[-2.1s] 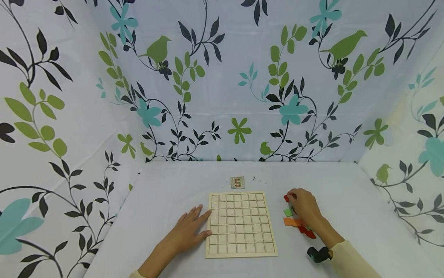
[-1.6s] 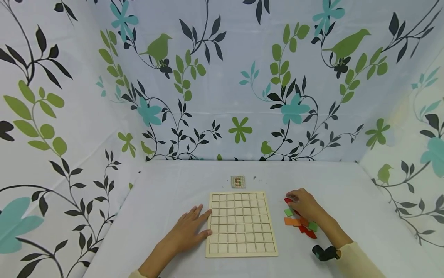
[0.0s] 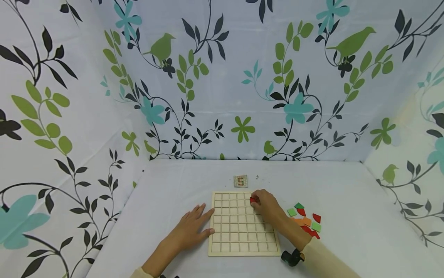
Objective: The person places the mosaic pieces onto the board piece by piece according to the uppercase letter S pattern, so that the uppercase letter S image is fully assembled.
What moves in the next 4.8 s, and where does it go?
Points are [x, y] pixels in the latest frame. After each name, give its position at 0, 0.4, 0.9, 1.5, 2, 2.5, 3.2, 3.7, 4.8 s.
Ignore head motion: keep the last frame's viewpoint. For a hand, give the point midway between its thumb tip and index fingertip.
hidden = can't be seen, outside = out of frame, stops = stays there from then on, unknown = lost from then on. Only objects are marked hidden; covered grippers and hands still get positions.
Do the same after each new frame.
light green square tile: [292, 212] [292, 212] [292, 212] [292, 212] [291, 211] [287, 209] [278, 199] [271, 190] [242, 204]
right hand: [247, 201] [242, 204] [243, 205] [275, 199] [285, 212] [281, 208] [271, 199] [264, 189] [235, 204]

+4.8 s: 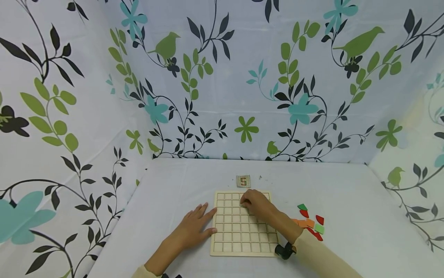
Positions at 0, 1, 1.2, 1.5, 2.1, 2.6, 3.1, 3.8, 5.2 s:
dark green quarter-circle tile: [302, 207] [302, 206] [301, 205] [301, 205] [298, 202] [294, 204] [290, 201] [267, 190] [237, 203]
right hand: [238, 204] [275, 200] [288, 203] [294, 207] [291, 202] [291, 204] [285, 201] [263, 191] [232, 205]

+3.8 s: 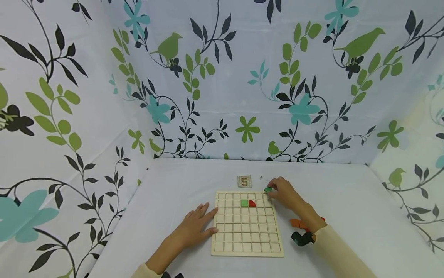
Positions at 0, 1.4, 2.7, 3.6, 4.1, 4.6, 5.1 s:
dark green quarter-circle tile: [268, 190] [238, 203] stops
orange square tile: [295, 223] [295, 223] [295, 223] [295, 223] [291, 219] [283, 211] [278, 203]
right hand: [264, 191] [233, 204] [287, 203] [289, 224] [286, 219] [277, 210] [273, 202]

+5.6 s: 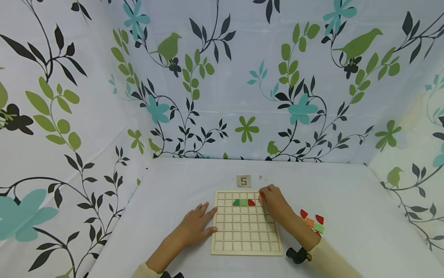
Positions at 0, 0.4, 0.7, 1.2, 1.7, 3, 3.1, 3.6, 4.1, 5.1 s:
orange square tile: [262, 195] [238, 205] [237, 209] stops
red quarter-circle tile: [304, 214] [304, 214] [304, 214] [304, 214] [304, 214] [302, 209] [300, 208] [296, 205] [287, 202] [235, 215]
right hand: [256, 196] [232, 207] [231, 212] [231, 213] [245, 209] [295, 211] [293, 209] [290, 206] [282, 203] [231, 219]

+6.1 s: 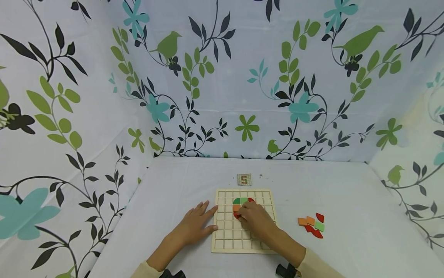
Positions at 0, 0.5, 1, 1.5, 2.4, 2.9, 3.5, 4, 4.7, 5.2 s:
orange square tile: hidden hidden [301, 219] [296, 212] [287, 207] [266, 206] [246, 216] stops
right hand: [235, 217] [263, 213] [294, 218] [289, 212] [281, 206] [259, 206] [240, 217] [241, 220] [274, 209] [313, 215]

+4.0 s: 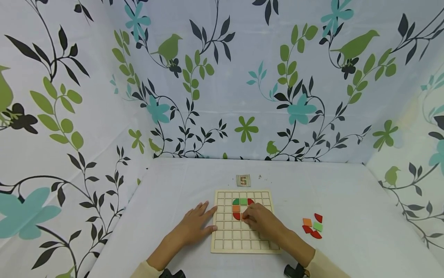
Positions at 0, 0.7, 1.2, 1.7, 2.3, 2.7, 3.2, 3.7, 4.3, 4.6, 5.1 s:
red quarter-circle tile: [318, 218] [318, 218] [319, 214] [318, 212] [315, 206] [317, 208] [312, 205] [294, 201] [264, 206] [255, 215] [252, 216]
right hand: [240, 220] [273, 209] [312, 215] [312, 215] [311, 205] [310, 208] [305, 206] [287, 204] [258, 208] [249, 217] [247, 220]

